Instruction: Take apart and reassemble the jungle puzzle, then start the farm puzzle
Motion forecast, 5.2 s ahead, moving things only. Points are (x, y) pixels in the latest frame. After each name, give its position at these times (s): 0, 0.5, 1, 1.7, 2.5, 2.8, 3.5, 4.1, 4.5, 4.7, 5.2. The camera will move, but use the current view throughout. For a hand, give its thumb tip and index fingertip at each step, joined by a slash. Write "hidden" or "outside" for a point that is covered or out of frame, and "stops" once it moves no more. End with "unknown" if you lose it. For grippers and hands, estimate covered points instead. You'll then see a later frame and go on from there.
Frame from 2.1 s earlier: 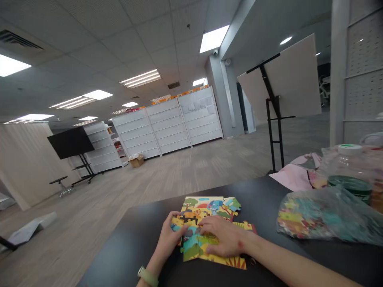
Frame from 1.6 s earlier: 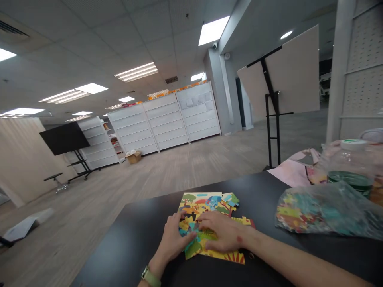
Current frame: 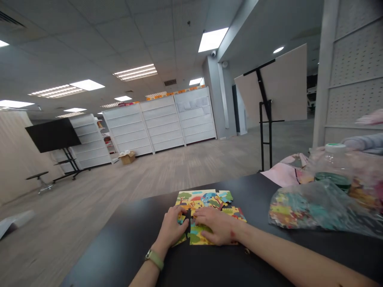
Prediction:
left hand: (185, 218)/(187, 213) (198, 245)/(195, 216) (198, 240)/(199, 230) (194, 232)/(198, 229) (188, 223)/(192, 226) (170, 217)/(177, 219) (195, 263)/(187, 261) (182, 198)/(179, 190) (186, 210)/(183, 195) (185, 211)/(183, 193) (180, 193)/(181, 192)
right hand: (203, 233)/(195, 228) (207, 241)/(203, 223) (208, 235)/(208, 237) (206, 237)/(209, 236) (233, 210)/(235, 214) (219, 269)/(210, 236) (216, 242)/(207, 236) (208, 217)/(201, 202) (215, 205)/(214, 201) (207, 212)/(207, 202) (209, 212)/(206, 201)

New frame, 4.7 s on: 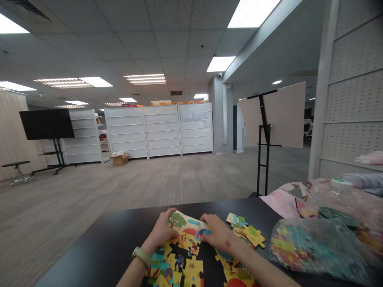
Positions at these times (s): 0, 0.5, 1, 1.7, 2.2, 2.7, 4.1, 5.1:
jungle jigsaw puzzle: (194, 247) (194, 246) (196, 248) (198, 254) (203, 257) (203, 258) (201, 265) (200, 269)
left hand: (175, 234)/(175, 210) (173, 211)/(174, 210) (169, 219)/(172, 218) (188, 232)/(191, 216) (186, 232)/(190, 228) (186, 232)/(190, 227) (182, 221)/(183, 216) outside/(252, 272)
right hand: (201, 238)/(201, 226) (203, 239)/(200, 225) (205, 220)/(209, 225) (206, 221)/(206, 226) (209, 225)/(207, 230) (209, 226)/(207, 230) (212, 224)/(200, 215) outside/(238, 273)

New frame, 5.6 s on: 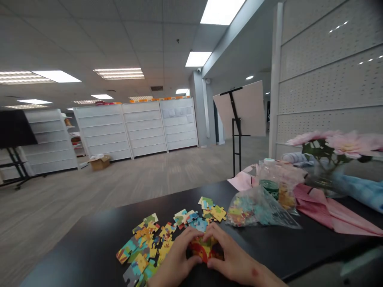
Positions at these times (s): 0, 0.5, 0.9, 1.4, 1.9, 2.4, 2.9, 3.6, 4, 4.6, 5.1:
jungle jigsaw puzzle: (171, 238) (174, 233) (167, 236) (180, 231) (178, 235) (181, 233) (179, 232) (180, 239) (184, 239) (168, 240) (173, 234)
left hand: (202, 258)/(208, 239) (162, 257)/(161, 234) (163, 267)/(160, 241) (190, 242)/(184, 220) (167, 239)/(164, 223) (166, 235)/(164, 224) (164, 238)/(164, 226) (173, 261)/(169, 231) (180, 263)/(178, 221) (158, 285)/(155, 243) (191, 258)/(186, 229)
right hand: (213, 265)/(205, 246) (191, 259)/(194, 222) (168, 253)/(168, 235) (184, 224)/(187, 209) (186, 225)/(183, 219) (187, 225)/(184, 219) (188, 226)/(184, 222) (175, 225)/(177, 208) (180, 231)/(177, 212) (178, 273)/(172, 233) (198, 234)/(199, 217)

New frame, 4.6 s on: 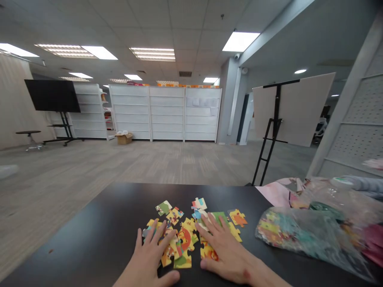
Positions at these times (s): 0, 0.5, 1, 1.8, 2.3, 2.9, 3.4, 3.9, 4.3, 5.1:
jungle jigsaw puzzle: (190, 233) (194, 227) (184, 229) (200, 228) (186, 231) (198, 229) (190, 231) (201, 228) (200, 223) (201, 223)
green and teal puzzle piece: hidden hidden hidden hidden (170, 254) (184, 267) (181, 260) (209, 261) stops
left hand: (179, 275)/(176, 231) (217, 263)/(211, 228) (178, 261)/(172, 221) (211, 252)/(206, 221) (175, 281)/(180, 227) (205, 261)/(203, 221) (168, 266)/(168, 228) (197, 268)/(200, 219) (187, 226)/(189, 212) (190, 249)/(192, 231)
right hand: (201, 273)/(195, 227) (222, 237)/(221, 219) (185, 258)/(184, 222) (212, 247)/(207, 214) (204, 222)/(202, 211) (213, 229)/(207, 222) (198, 209)/(196, 207) (211, 261)/(199, 234) (213, 227)/(207, 226) (209, 229)/(204, 217)

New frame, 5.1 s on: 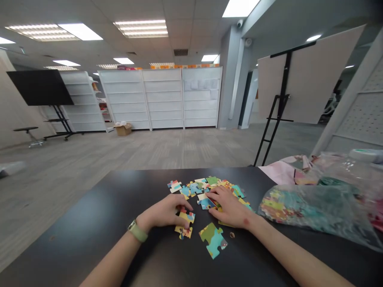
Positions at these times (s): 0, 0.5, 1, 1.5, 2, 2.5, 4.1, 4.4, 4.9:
jungle jigsaw puzzle: (202, 205) (204, 200) (200, 201) (206, 202) (214, 202) (215, 200) (208, 198) (208, 198) (211, 201)
yellow and teal puzzle piece: hidden hidden hidden hidden (241, 209) (241, 209) (215, 200) (211, 199) (206, 197)
left hand: (191, 230)/(192, 213) (192, 208)/(189, 208) (171, 184)/(171, 189) (174, 187)/(172, 192) (186, 213)/(185, 204) (175, 218)/(181, 201) (194, 181)/(193, 181) (195, 181)/(194, 181) (211, 206)/(208, 184)
right hand: (210, 210)/(205, 199) (209, 210)/(205, 198) (214, 214)/(212, 202) (213, 214)/(209, 199) (235, 191)/(235, 184) (243, 187)/(240, 186) (216, 203)/(208, 192) unknown

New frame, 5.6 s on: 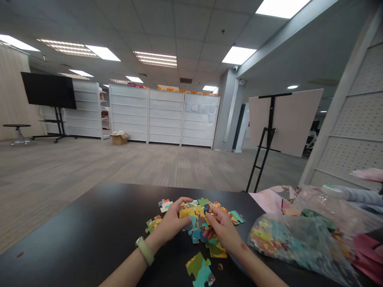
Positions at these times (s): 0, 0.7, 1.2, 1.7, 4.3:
green and teal puzzle piece: (200, 270) (200, 270) (200, 270) (199, 279) (150, 260)
yellow and teal puzzle piece: (193, 215) (192, 213) (192, 214) (174, 222) (177, 261)
left hand: (193, 221)/(194, 203) (197, 215)/(193, 205) (198, 214)/(193, 208) (179, 218)/(176, 214) (139, 276)/(159, 258)
right hand: (203, 212)/(201, 214) (201, 214)/(199, 213) (199, 215)/(197, 216) outside unknown

